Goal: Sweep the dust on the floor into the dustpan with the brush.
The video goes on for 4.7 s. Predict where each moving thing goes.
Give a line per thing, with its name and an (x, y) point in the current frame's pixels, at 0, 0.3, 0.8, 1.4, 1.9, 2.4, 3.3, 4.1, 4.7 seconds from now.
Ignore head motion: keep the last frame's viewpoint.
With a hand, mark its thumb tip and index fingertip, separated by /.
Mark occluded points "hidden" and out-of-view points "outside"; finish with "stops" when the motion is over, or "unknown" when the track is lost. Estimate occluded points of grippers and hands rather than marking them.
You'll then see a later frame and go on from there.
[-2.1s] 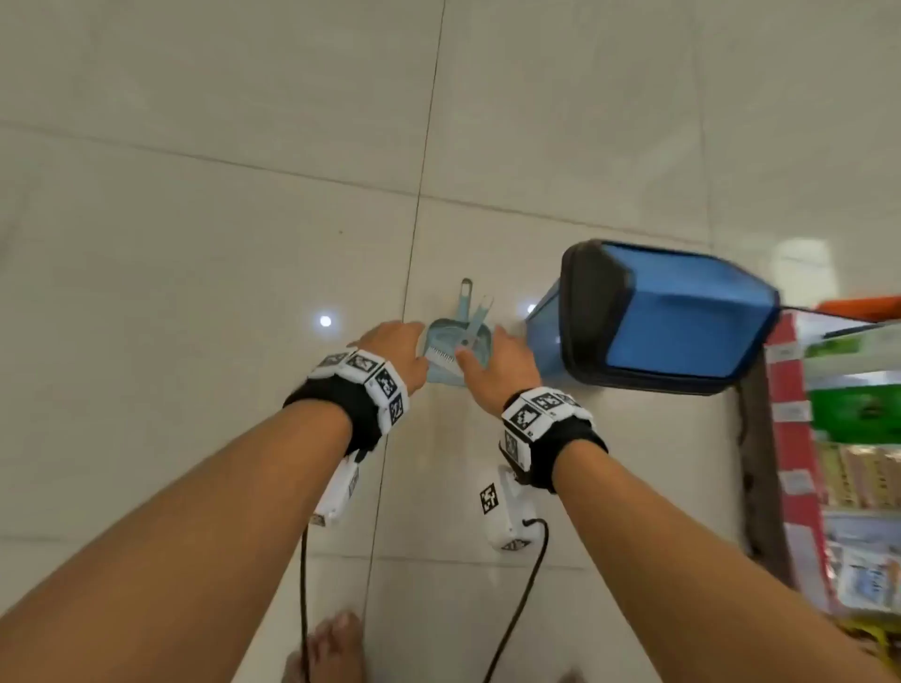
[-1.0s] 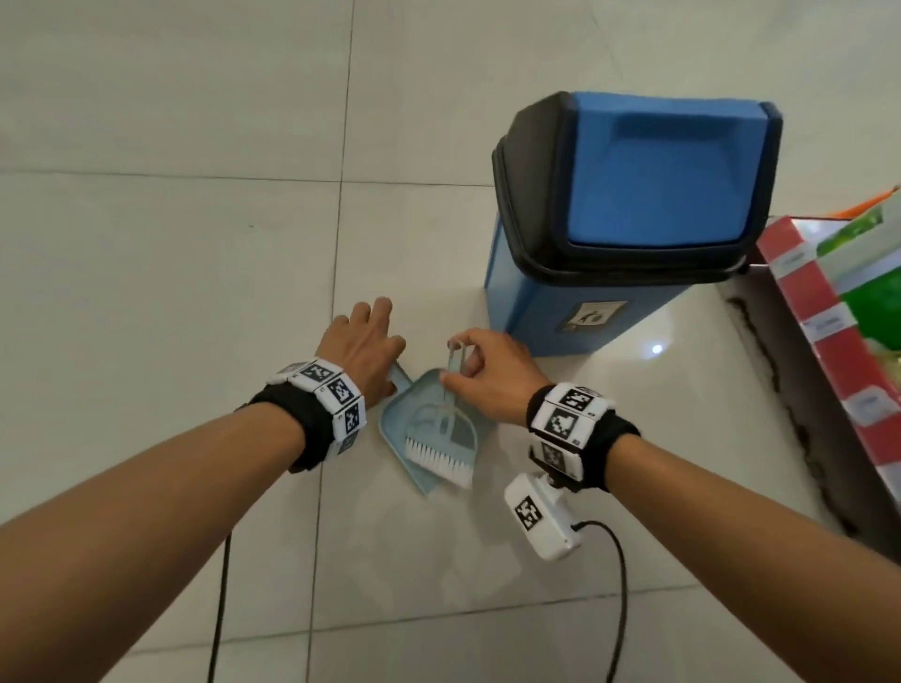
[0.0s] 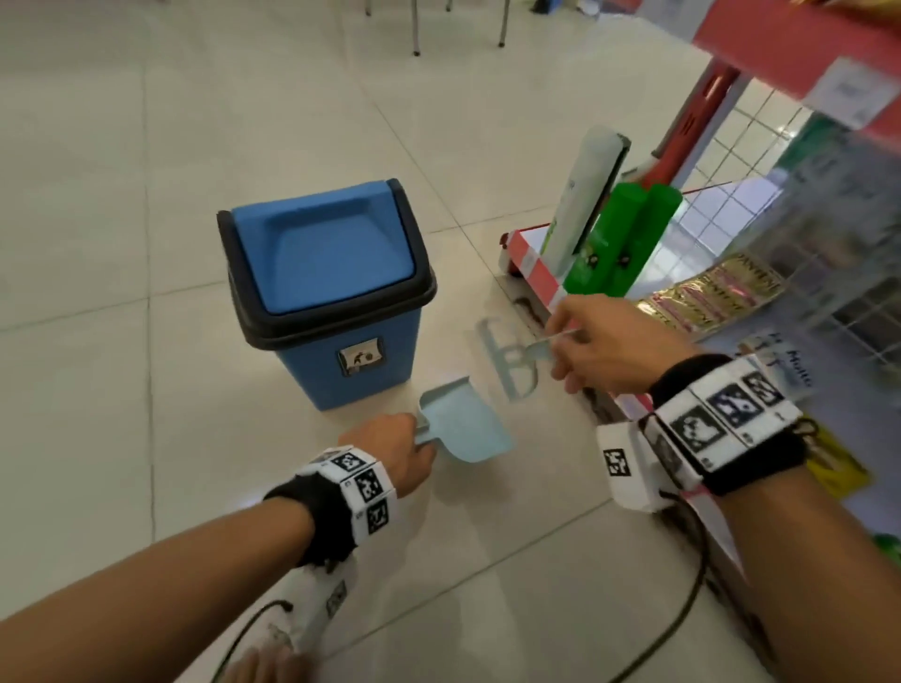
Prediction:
light blue dustpan: (463, 421) (483, 392) (493, 396) (490, 400) (494, 401) (497, 410) (495, 412) (489, 425) (485, 434)
small light blue hand brush: (518, 356) (519, 310) (498, 280) (516, 311) (534, 350) (528, 342) (548, 346) (528, 351) (516, 337)
left hand: (434, 440)/(413, 441) (459, 406)/(442, 412) (463, 398)/(454, 410) (469, 410)/(461, 414) (469, 409)/(460, 418) (470, 421)/(464, 423) (474, 430)/(466, 430) (467, 446)/(458, 450) (455, 449)/(453, 442)
right hand: (556, 339)/(547, 341) (550, 319)/(533, 318) (518, 292)/(517, 298) (545, 324)/(540, 328) (559, 358)/(558, 362) (551, 348)/(553, 349) (564, 344)/(565, 348) (551, 351)/(552, 353) (554, 342)/(537, 339)

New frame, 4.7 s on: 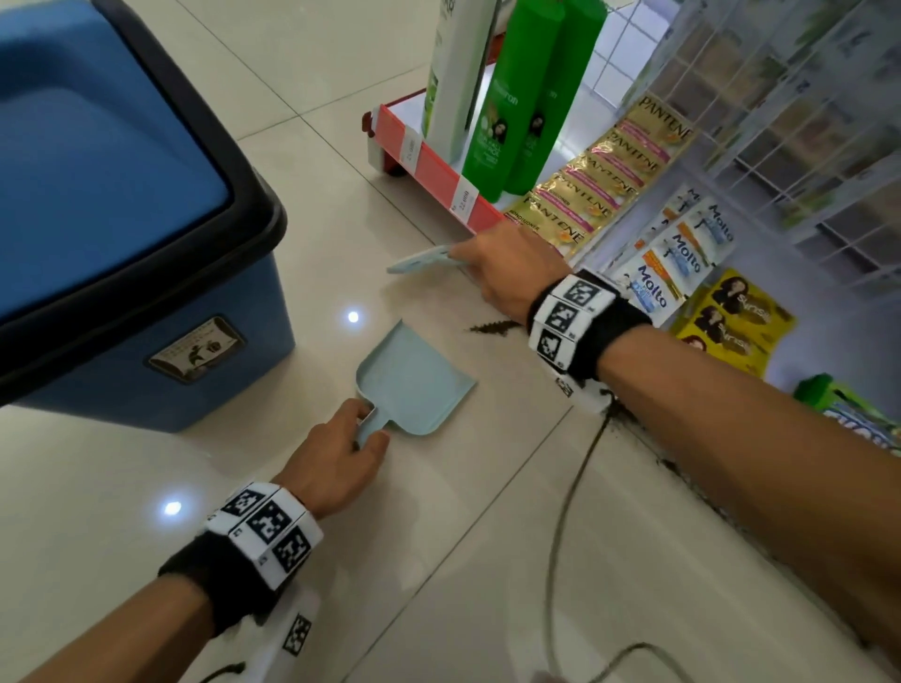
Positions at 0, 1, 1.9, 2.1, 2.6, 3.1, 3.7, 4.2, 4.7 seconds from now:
light blue dustpan: (411, 380) (438, 370) (422, 366) (399, 322) (383, 314) (383, 321) (392, 331) (402, 354) (392, 369)
small light blue hand brush: (424, 260) (536, 334) (461, 259) (398, 189) (433, 244) (379, 192) (371, 189) (475, 271) (483, 307)
left hand: (384, 426)/(377, 414) (417, 404)/(404, 397) (402, 401)/(390, 397) (385, 357)/(374, 359) (367, 348)/(362, 353) (368, 355)/(362, 359) (373, 363)/(367, 363) (378, 384)/(373, 391) (371, 401)/(362, 406)
right hand: (473, 256)/(451, 257) (564, 346)/(564, 348) (501, 266)/(496, 271) (432, 200)/(430, 202) (463, 257)/(462, 265) (406, 193)/(404, 200) (411, 189)/(400, 188) (490, 271)/(495, 282) (518, 315)/(511, 313)

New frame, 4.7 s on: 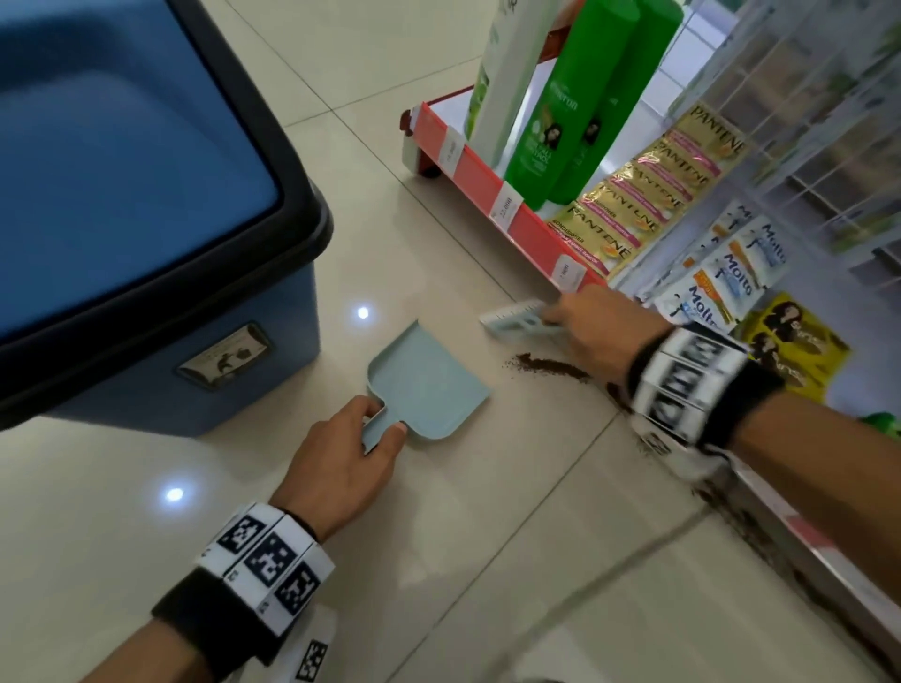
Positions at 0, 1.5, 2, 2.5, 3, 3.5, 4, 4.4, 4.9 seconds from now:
light blue dustpan: (424, 383) (451, 412) (458, 440) (467, 463) (503, 467) (537, 463) (518, 467) (503, 462) (517, 466)
small light blue hand brush: (518, 320) (479, 275) (526, 326) (607, 426) (602, 378) (624, 450) (614, 387) (552, 319) (633, 407)
left hand: (402, 416)/(391, 420) (425, 452)/(416, 452) (426, 477)/(417, 471) (433, 496)/(421, 486) (467, 498)/(453, 496) (498, 493)/(487, 487) (478, 501)/(470, 497) (465, 498)/(457, 494) (478, 502)/(470, 497)
right hand: (556, 331)/(547, 328) (508, 288)/(505, 293) (577, 345)/(528, 327) (657, 437)/(612, 413) (618, 407)/(618, 418) (642, 460)/(629, 437) (633, 394)/(623, 382) (586, 345)/(571, 319) (674, 421)/(653, 407)

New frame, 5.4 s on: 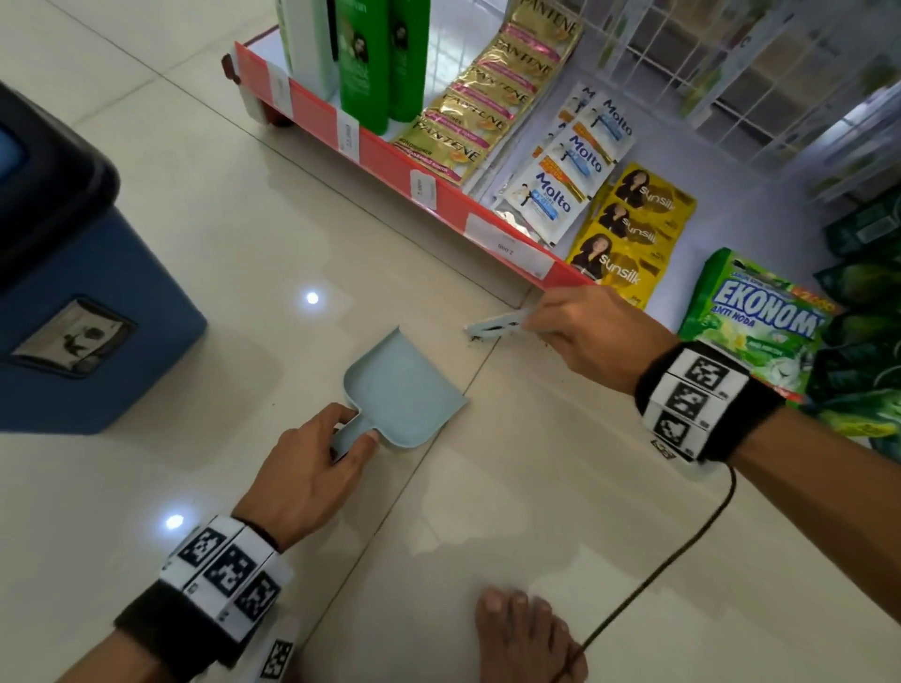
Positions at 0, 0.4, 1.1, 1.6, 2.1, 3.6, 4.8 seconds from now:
light blue dustpan: (401, 391) (409, 395) (409, 399) (422, 410) (437, 420) (466, 414) (370, 426)
small light blue hand brush: (497, 325) (431, 294) (478, 307) (527, 345) (495, 349) (484, 280) (431, 306)
left hand: (371, 429)/(362, 428) (379, 434)/(370, 437) (379, 437)/(370, 438) (389, 444)/(380, 450) (400, 449)/(390, 458) (428, 443)/(418, 452) (339, 469)/(327, 483)
right hand: (535, 324)/(520, 326) (468, 260)/(456, 243) (505, 293)/(510, 297) (559, 341)/(583, 355) (529, 345)/(522, 339) (517, 295)/(517, 292) (459, 283)/(479, 298)

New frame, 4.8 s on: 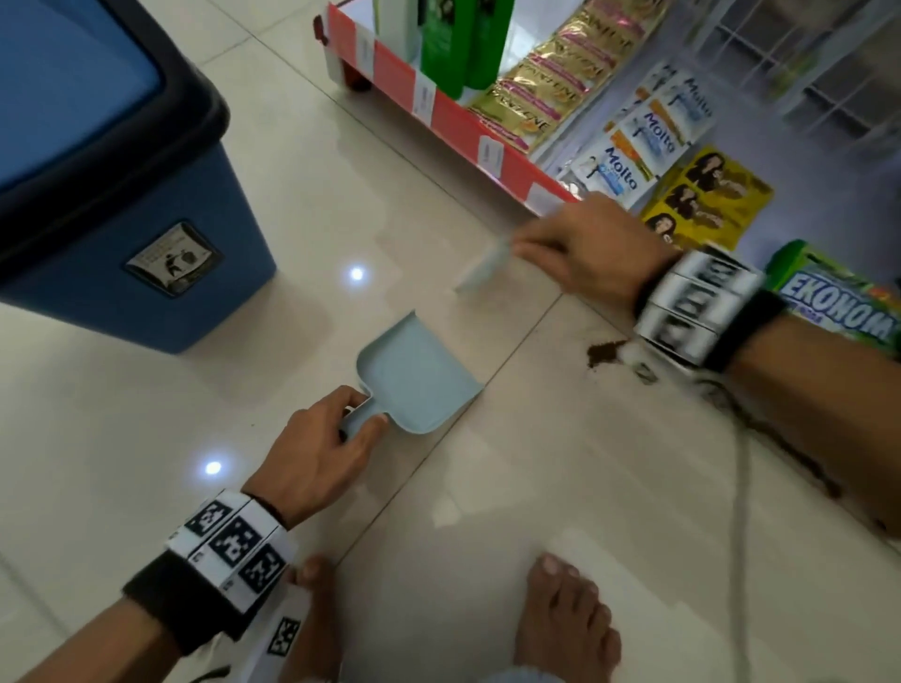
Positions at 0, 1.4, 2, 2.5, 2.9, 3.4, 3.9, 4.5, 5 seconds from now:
light blue dustpan: (415, 375) (507, 372) (517, 377) (571, 386) (599, 400) (598, 415) (617, 424) (666, 449) (686, 473)
small light blue hand brush: (486, 266) (583, 300) (645, 364) (636, 319) (679, 349) (691, 369) (728, 390) (863, 484) (877, 509)
left hand: (384, 409)/(372, 422) (470, 399)/(458, 404) (479, 406)/(470, 412) (532, 411)/(520, 414) (556, 425)/(547, 423) (557, 440)/(547, 438) (574, 447)/(564, 445) (628, 469)/(611, 472) (642, 490)/(629, 494)
right hand: (516, 245)/(533, 264) (623, 289)/(628, 318) (689, 386)/(676, 375) (666, 347)/(658, 354) (707, 369)/(706, 377) (705, 392)/(706, 385) (740, 417)/(741, 409) (870, 501)/(857, 482) (867, 514)/(872, 532)

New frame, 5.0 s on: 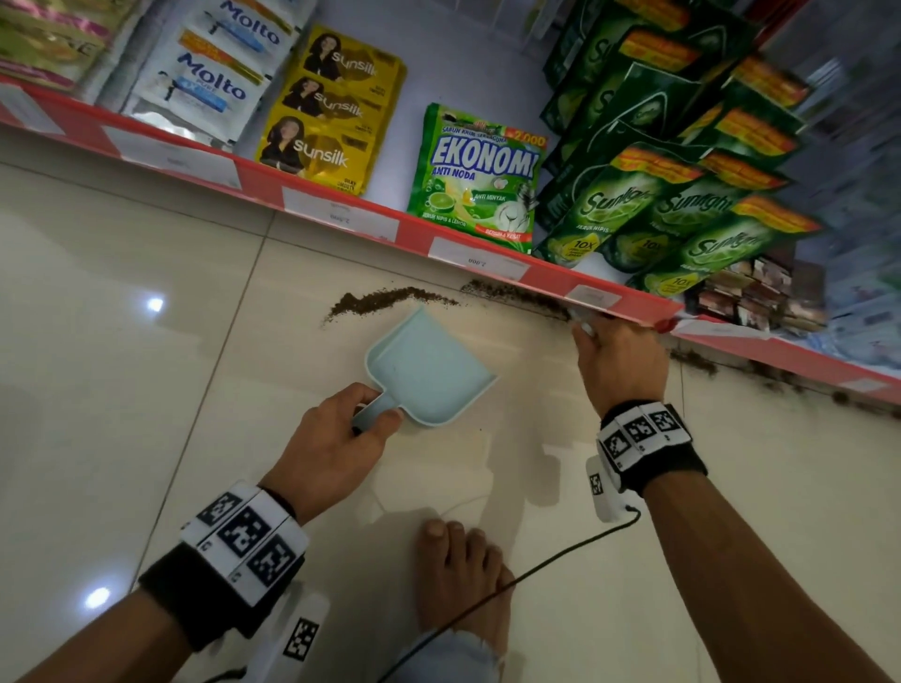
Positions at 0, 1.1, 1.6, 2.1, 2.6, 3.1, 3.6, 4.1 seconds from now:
light blue dustpan: (427, 369) (395, 364) (379, 361) (361, 362) (335, 369) (339, 375) (335, 377) (314, 379)
small light blue hand brush: (583, 318) (569, 318) (517, 309) (514, 303) (401, 303) (434, 310) (516, 319) (469, 301)
left hand: (395, 406)/(387, 415) (367, 405)/(357, 413) (349, 403)/(340, 411) (331, 402)/(324, 409) (307, 412)/(300, 422) (311, 417)/(302, 426) (306, 417)/(299, 422) (286, 423)/(279, 430)
right hand: (577, 326)/(588, 338) (565, 310)/(572, 330) (515, 318)/(515, 307) (519, 314)/(517, 300) (438, 331)/(418, 301) (454, 333)/(438, 309) (527, 334)/(526, 337) (481, 312)/(478, 314)

